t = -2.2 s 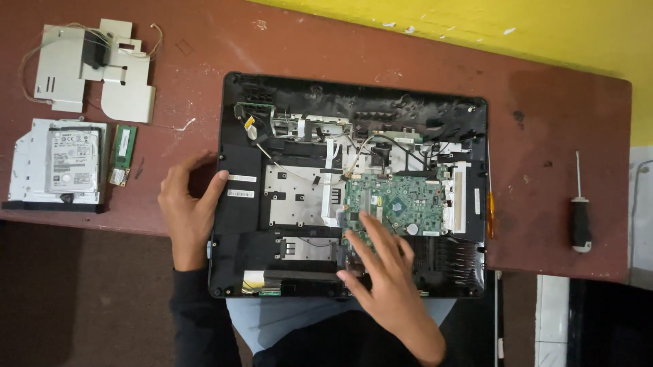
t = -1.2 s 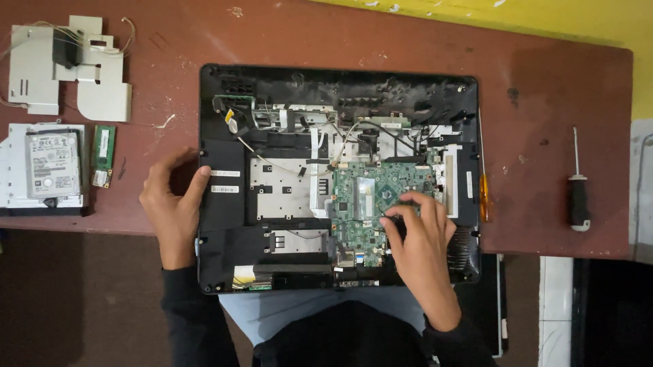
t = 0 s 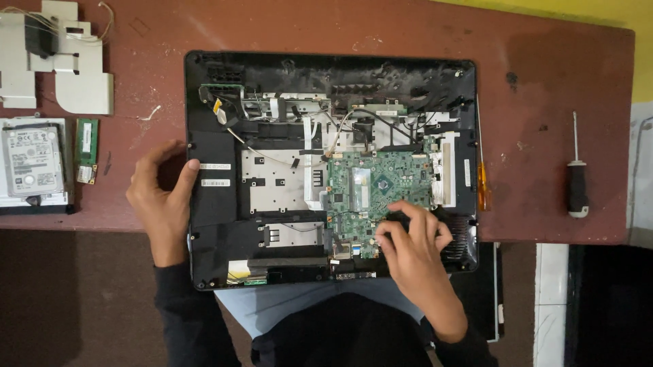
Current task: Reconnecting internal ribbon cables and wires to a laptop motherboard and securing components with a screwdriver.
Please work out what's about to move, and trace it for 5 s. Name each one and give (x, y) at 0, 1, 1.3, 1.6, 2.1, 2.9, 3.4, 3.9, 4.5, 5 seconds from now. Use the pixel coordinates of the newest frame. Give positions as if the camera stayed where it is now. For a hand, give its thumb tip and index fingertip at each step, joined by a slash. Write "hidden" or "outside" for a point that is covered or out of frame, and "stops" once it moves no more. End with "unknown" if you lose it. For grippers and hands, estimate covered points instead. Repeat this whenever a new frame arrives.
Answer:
small wireless card with white label: (86, 174) (86, 174) (86, 174) (86, 174) (86, 174) (86, 174) (178, 174) (283, 173) (392, 233) (363, 216)
left hand: (194, 160)/(175, 144) (197, 156)/(172, 140) (199, 158)/(174, 142) (193, 165)/(176, 148) (181, 170)/(165, 161) (77, 266)/(69, 250) (90, 255)/(80, 245) (68, 246)/(65, 238) (98, 199)/(99, 197) (303, 262)/(294, 252)
right hand: (380, 238)/(381, 241) (376, 228)/(373, 212) (376, 230)/(373, 215) (371, 236)/(373, 217) (305, 225)/(310, 203) (106, 194)/(76, 184) (107, 203)/(93, 197) (287, 173)/(278, 166) (397, 242)/(395, 216) (369, 219)/(362, 205)

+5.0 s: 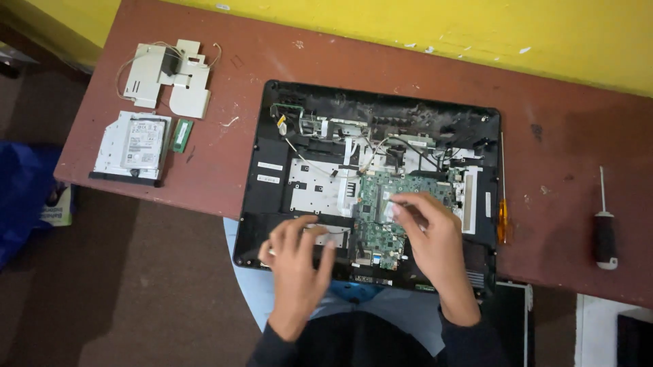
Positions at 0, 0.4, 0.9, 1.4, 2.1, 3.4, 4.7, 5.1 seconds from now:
small wireless card with white label: (391, 211) (389, 220) (380, 234) (375, 234) stops
left hand: (333, 242)/(327, 234) (358, 252)/(349, 245) (357, 250)/(351, 234) (355, 249)/(349, 231) stops
right hand: (395, 210)/(391, 199) (392, 227)/(390, 213) (383, 237)/(379, 226) (378, 237)/(376, 225) (376, 237)/(374, 226) (377, 245)/(381, 223) (377, 252)/(378, 231) (375, 254)/(376, 233)

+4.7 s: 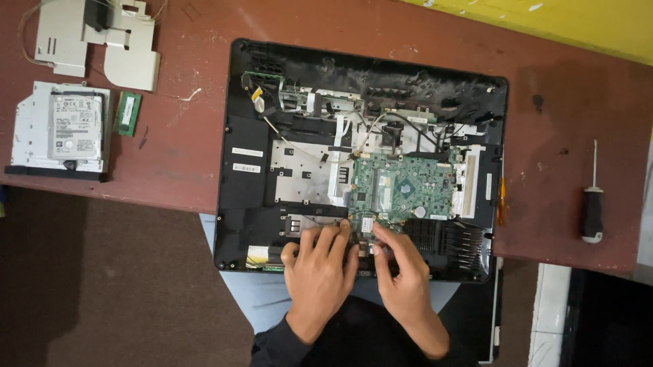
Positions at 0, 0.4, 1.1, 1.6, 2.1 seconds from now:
left hand: (353, 245)/(345, 225) (356, 244)/(346, 224) (359, 246)/(347, 224) (363, 244)/(350, 225) (365, 252)/(376, 230)
right hand: (375, 249)/(375, 226) (373, 252)/(373, 229) (376, 254)/(376, 229) (409, 251)/(411, 234) (542, 206)/(543, 195)

